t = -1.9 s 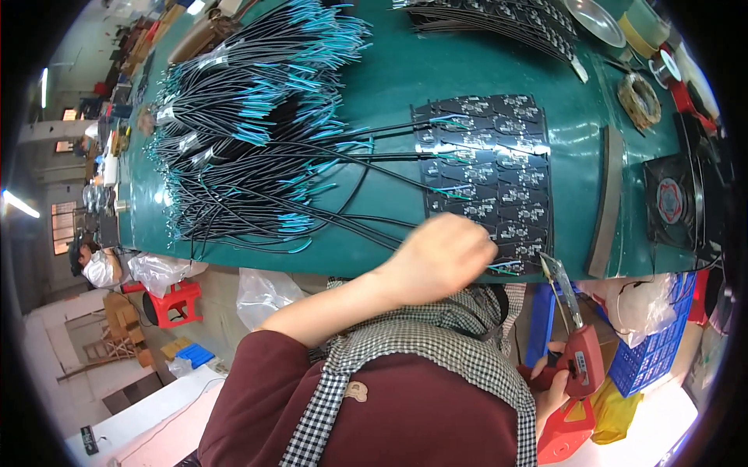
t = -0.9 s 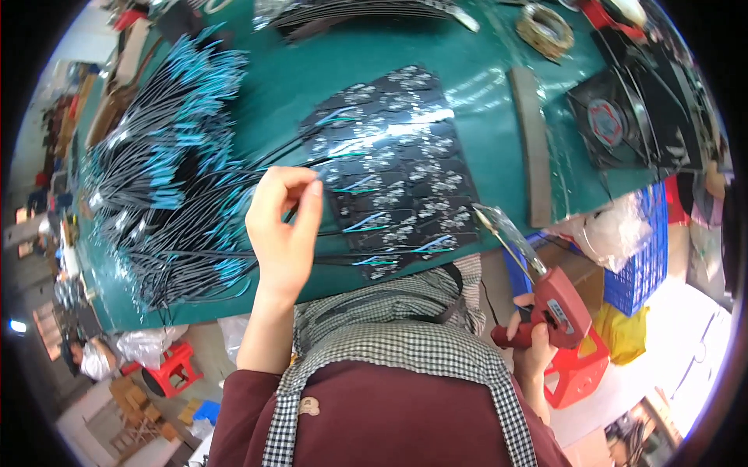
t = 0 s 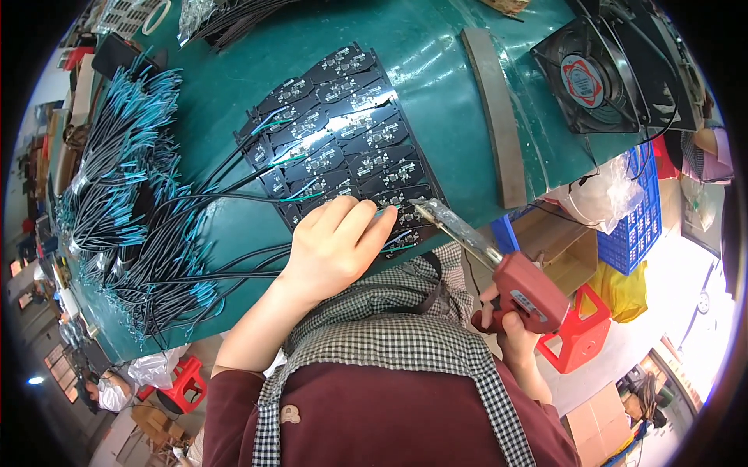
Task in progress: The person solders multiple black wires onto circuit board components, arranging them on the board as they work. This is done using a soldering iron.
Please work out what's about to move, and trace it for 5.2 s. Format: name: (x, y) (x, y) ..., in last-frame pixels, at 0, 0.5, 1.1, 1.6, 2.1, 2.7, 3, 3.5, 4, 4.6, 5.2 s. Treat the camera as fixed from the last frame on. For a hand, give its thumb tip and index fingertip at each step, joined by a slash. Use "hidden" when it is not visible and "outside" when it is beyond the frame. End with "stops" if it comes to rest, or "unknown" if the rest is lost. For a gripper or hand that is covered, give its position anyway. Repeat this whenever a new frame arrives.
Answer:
red soldering gun: (524, 286) (513, 289) (525, 281) (517, 279) (510, 284) (520, 290) (513, 289) (525, 287) (516, 275) (520, 268) (549, 260)
black wire with blue-green ends: (251, 272) (252, 271) (252, 271) (250, 269) (250, 271) (253, 273) (253, 273) (254, 274) (251, 277) (249, 278) (266, 268)
left hand: (371, 235)/(387, 211) (373, 238)/(392, 210) (373, 228)/(391, 211) (377, 212)/(390, 202) (379, 212)/(391, 197) (387, 213)/(389, 201) (390, 213)/(387, 204) (390, 212)/(387, 204) (379, 198)/(373, 195) (379, 194)/(373, 192) (260, 205)/(250, 200)
right hand: (507, 319)/(505, 267) (490, 321)/(491, 277) (504, 316)/(505, 261) (500, 309)/(500, 253) (484, 315)/(492, 262) (498, 322)/(505, 267) (493, 321)/(493, 279) (504, 319)/(505, 267) (496, 307)/(494, 263) (504, 301)/(499, 257) (535, 288)/(537, 249)

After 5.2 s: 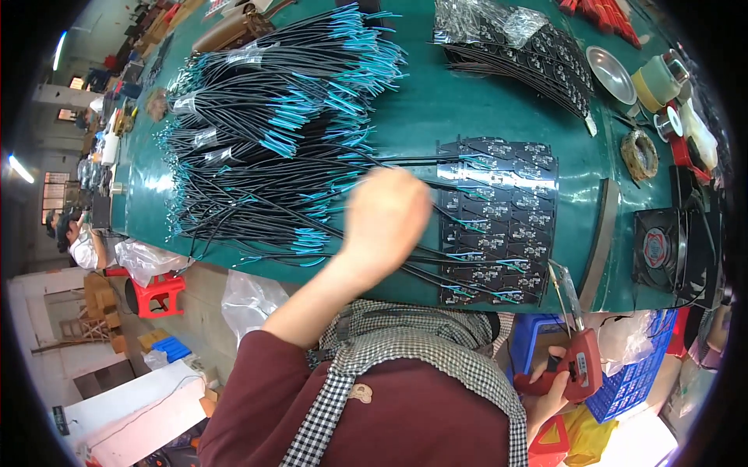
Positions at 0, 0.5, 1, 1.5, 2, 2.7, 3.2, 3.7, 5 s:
red soldering gun: (581, 356) (581, 345) (582, 341) (569, 342) (560, 345) (572, 332) (567, 331) (575, 336) (620, 361)
black wire with blue-green ends: hidden (317, 172) (431, 190) (434, 197) (432, 198) (435, 199) (435, 199) (414, 201) hidden
left hand: (425, 206)/(421, 197) (349, 181)/(349, 177) (495, 251)/(516, 241) (496, 252)/(518, 241) (496, 253)/(520, 239) (506, 239)/(520, 232) (507, 239)/(521, 232) (504, 237)/(517, 231) (487, 121)/(509, 110)
right hand: (567, 370)/(574, 348) (567, 358)/(572, 330) (564, 358)/(569, 327) (552, 357)/(552, 330) (538, 359)/(550, 326) (555, 350)/(560, 317) (546, 348)/(552, 321) (558, 349)/(559, 322) (589, 371)/(611, 333)

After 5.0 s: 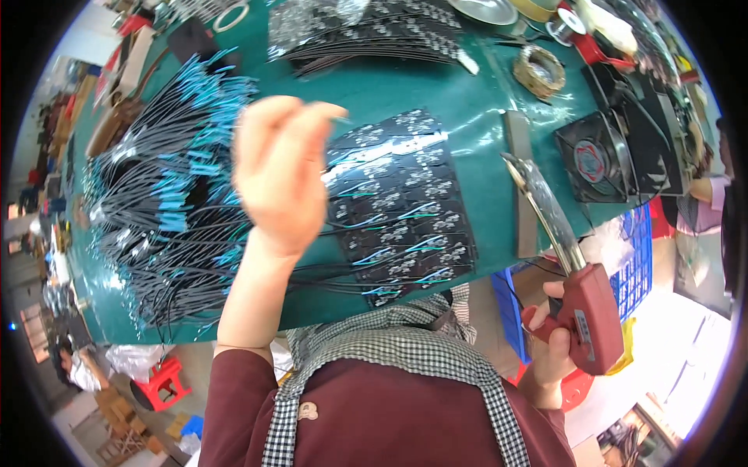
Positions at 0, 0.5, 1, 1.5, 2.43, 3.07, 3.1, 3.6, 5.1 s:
red soldering gun: (588, 306) (545, 270) (539, 270) (532, 281) (530, 253) (518, 265) (518, 263) (535, 260) (529, 263)
black wire with blue-green ends: (234, 198) (306, 200) (308, 203) (310, 207) (308, 198) stops
left hand: (321, 131)/(333, 111) (410, 203)/(423, 190) (408, 211)/(420, 197) (407, 225)/(423, 207) (403, 196)/(419, 177) (407, 197)/(421, 175) (407, 197)/(421, 175) (410, 204)/(423, 185) (411, 195)/(412, 187)
right hand: (552, 330)/(569, 277) (528, 292)/(531, 255) (527, 293)/(522, 256) (519, 306)/(513, 270) (519, 276)/(514, 241) (491, 287)/(498, 254) (494, 287)/(500, 251) (521, 285)/(517, 248) (515, 286)/(510, 254)

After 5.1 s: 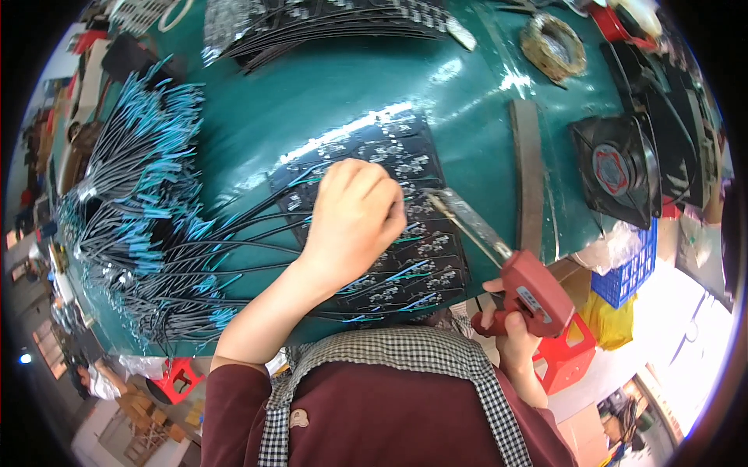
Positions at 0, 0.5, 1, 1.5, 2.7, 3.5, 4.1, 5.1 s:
red soldering gun: (531, 286) (550, 279) (557, 262) (553, 242) (529, 239) (538, 251) (528, 250) (600, 327)
black wire with blue-green ends: hidden hidden (170, 260) (258, 215) (260, 210) (258, 216) (259, 217) hidden
left hand: (396, 206)/(397, 201) (262, 205)/(252, 196) (207, 205)/(204, 201) (379, 167)/(393, 147) (384, 178)/(398, 149) (387, 190)/(401, 169) (391, 187)/(404, 162) (428, 263)/(466, 242)
right hand: (511, 316)/(511, 269) (537, 302)/(537, 264) (540, 290)/(540, 243) (533, 271)/(530, 226) (499, 274)/(503, 237) (517, 284)/(516, 238) (502, 284)/(504, 251) (585, 340)/(596, 307)

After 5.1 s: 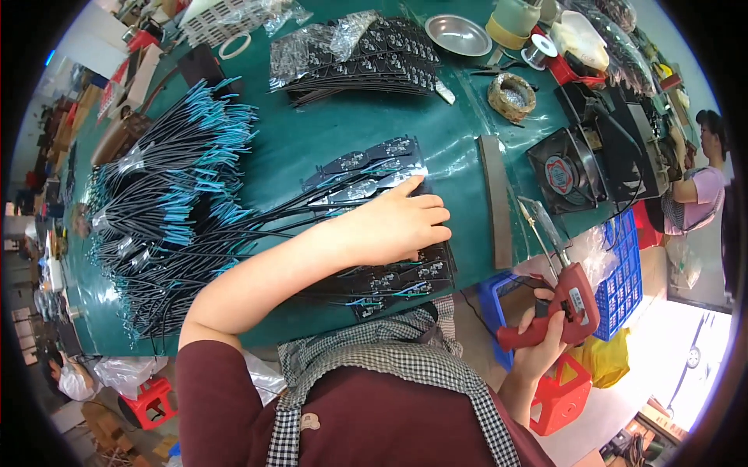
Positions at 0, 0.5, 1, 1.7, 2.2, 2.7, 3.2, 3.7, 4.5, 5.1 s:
red soldering gun: (573, 297) (588, 318) (593, 319) (589, 295) (538, 243) (416, 189) (418, 216) (411, 219) (416, 237) (416, 216)
black circuit board panel: (383, 228) hidden (310, 251) (372, 226) stops
black wire with blue-green ends: hidden hidden hidden (195, 266) (204, 251) (228, 244) (236, 250) stops
right hand: (562, 309)/(566, 284) (577, 325)/(583, 304) (583, 329)/(589, 309) (581, 310)/(576, 287) (527, 266)/(529, 232) (402, 222)/(406, 197) (403, 246)/(404, 227) (396, 250)/(397, 235) (389, 278)/(401, 236) (391, 255)/(402, 222)

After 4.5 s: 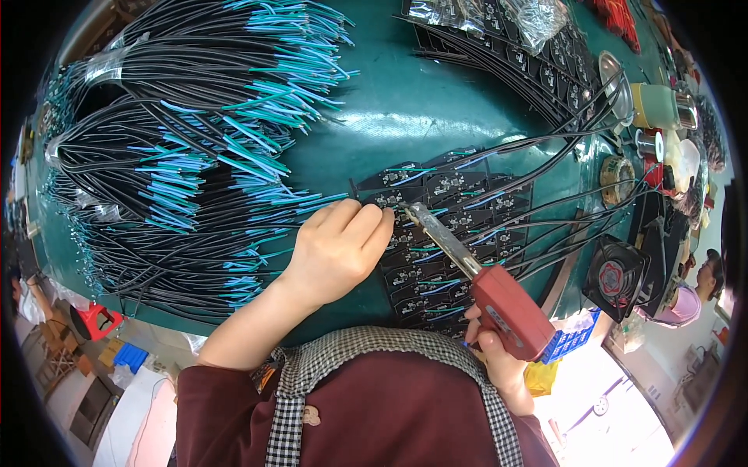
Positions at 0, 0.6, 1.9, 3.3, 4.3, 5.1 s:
red soldering gun: (505, 304) (527, 301) (504, 283) (562, 271) (558, 260) (554, 274)
black wire with blue-green ends: (267, 226) (266, 226) (265, 231) (305, 219) stops
left hand: (374, 229)/(382, 213) (371, 232)/(386, 212) (374, 200)/(377, 193) (421, 204)/(441, 183) (423, 200)/(443, 181) (429, 209)/(449, 194)
right hand: (468, 338)/(484, 285) (495, 338)/(500, 283) (478, 316)/(478, 277) (539, 300)/(543, 257) (537, 288)/(539, 249) (538, 300)/(533, 269)

